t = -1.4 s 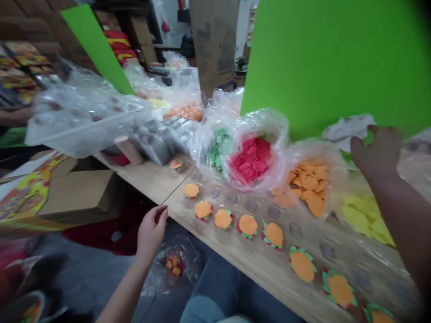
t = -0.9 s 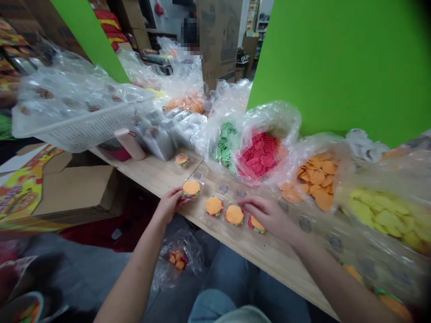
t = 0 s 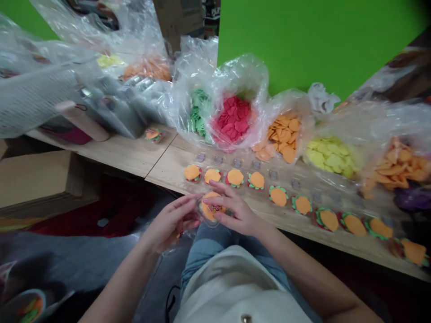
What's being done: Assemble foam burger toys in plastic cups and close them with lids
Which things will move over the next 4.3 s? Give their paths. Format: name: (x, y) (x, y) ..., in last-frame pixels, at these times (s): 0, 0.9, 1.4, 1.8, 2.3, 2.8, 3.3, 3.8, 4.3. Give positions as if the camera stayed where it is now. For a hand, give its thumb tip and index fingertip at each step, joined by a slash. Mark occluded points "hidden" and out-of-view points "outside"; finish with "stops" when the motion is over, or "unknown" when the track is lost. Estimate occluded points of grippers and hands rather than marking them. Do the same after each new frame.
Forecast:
foam burger in clear clamshell cup: (211, 207) (257, 216) (261, 218) (265, 226) (263, 261) (261, 266) (260, 266) (266, 228) (268, 229)
left hand: (196, 201)/(204, 196) (262, 220)/(247, 199) (266, 220)/(250, 200) (262, 222)/(255, 208) (253, 245)/(255, 241) (251, 252)/(253, 252) (248, 257)/(249, 251) (255, 218)/(253, 213) (268, 231)/(260, 214)
right hand: (216, 217)/(205, 200) (268, 207)/(268, 216) (274, 213)/(270, 221) (277, 228)/(271, 234) (271, 252)/(272, 254) (268, 262)/(270, 268) (270, 263)/(272, 268) (276, 235)/(278, 240) (281, 229)/(280, 238)

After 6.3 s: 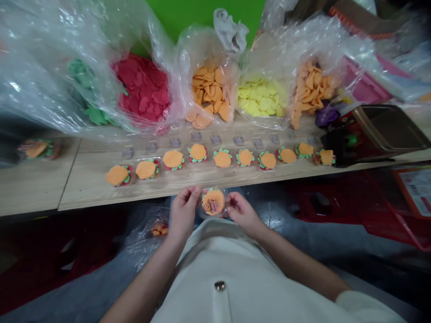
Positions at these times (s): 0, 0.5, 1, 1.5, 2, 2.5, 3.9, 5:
foam burger in clear clamshell cup: (213, 202) (215, 220) (210, 209) (216, 225) (214, 234) (208, 217) (235, 166) (195, 161)
left hand: (200, 189)/(201, 193) (211, 207)/(215, 204) (204, 197)/(206, 197) (217, 222)/(213, 212) (220, 221)/(223, 221) (209, 201)/(212, 205) (250, 161)/(248, 153) (192, 165)/(185, 152)
right hand: (223, 211)/(227, 204) (228, 215)/(224, 209) (223, 213)/(224, 208) (231, 223)/(226, 216) (225, 225)/(225, 225) (224, 211)/(224, 212) (362, 161)/(358, 163) (227, 182)/(226, 178)

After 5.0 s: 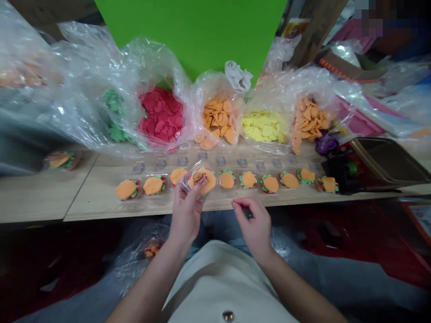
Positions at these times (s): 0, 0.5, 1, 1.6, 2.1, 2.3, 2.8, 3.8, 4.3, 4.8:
foam burger in clear clamshell cup: (201, 180) (175, 191) (65, 192) stops
foam burger in clear clamshell cup: (127, 189) (127, 189) (127, 189) (123, 197) (120, 202) (124, 220) (199, 264) (200, 258) (203, 263) (198, 255)
left hand: (199, 186)/(194, 174) (153, 197)/(153, 185) unknown
right hand: (230, 204)/(230, 200) (179, 228)/(176, 217) (161, 193)/(159, 194) (115, 178)/(111, 176) (120, 226)/(96, 217) (124, 204)/(124, 198) (205, 252)/(209, 253) (211, 248)/(209, 246) (210, 248)/(212, 251) (207, 242)/(209, 248)

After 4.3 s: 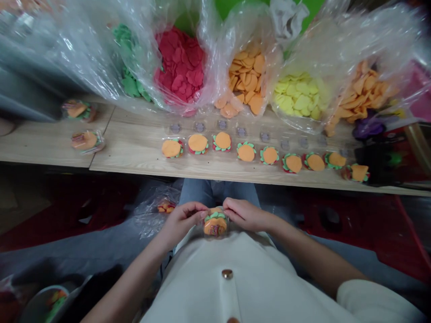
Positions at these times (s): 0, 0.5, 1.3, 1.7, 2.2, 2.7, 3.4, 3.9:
foam burger in clear clamshell cup: (215, 223) (210, 216) (216, 186) (224, 193) (229, 223) (233, 231) (235, 236) (236, 228)
left hand: (207, 214)/(211, 215) (213, 220)/(212, 207) (222, 191)/(203, 177) (216, 193)/(211, 186) (227, 208)/(231, 205) (237, 217)/(244, 212) (241, 221)/(241, 225) (233, 213)/(233, 213)
right hand: (225, 212)/(226, 215) (222, 207)/(223, 212) (231, 185)/(228, 189) (240, 191)/(237, 196) (238, 217)/(239, 213) (243, 219)/(242, 219) (246, 226)/(249, 231) (247, 215)/(250, 220)

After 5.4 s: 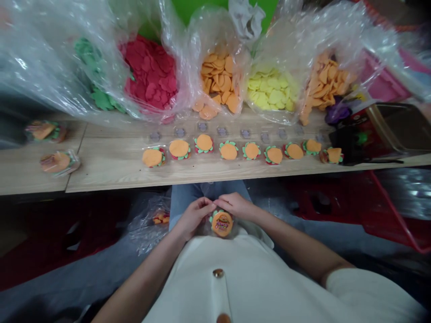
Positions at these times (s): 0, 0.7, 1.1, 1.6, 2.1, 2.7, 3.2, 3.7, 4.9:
foam burger in clear clamshell cup: (222, 223) (226, 226) (220, 202) (215, 211) (216, 205) (214, 198) (211, 198) (210, 186) (229, 190)
left hand: (216, 204)/(212, 208) (218, 209)/(216, 212) (211, 197)/(209, 196) (211, 195)/(210, 196) (205, 209)/(202, 206) (203, 193)/(206, 188) (196, 196)/(199, 188) unknown
right hand: (214, 202)/(222, 210) (218, 207)/(229, 212) (222, 184)/(227, 193) (213, 191)/(218, 200) (223, 188)/(226, 199) (223, 180)/(223, 190) (226, 189)/(227, 201) (227, 189)/(223, 197) (251, 180)/(251, 187)

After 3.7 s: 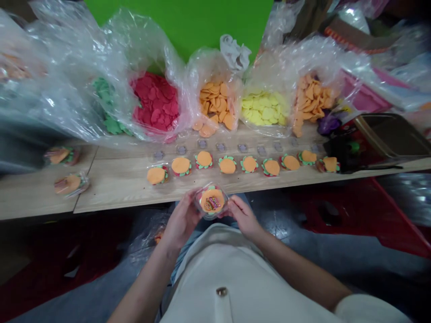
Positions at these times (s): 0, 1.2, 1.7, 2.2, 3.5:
foam burger in clear clamshell cup: (212, 201) (230, 204) (262, 162) (271, 159) (204, 160)
right hand: (228, 203)/(225, 211) (251, 194)/(252, 200) (374, 153)/(369, 159) (370, 163)/(363, 169) (235, 182)/(234, 177)

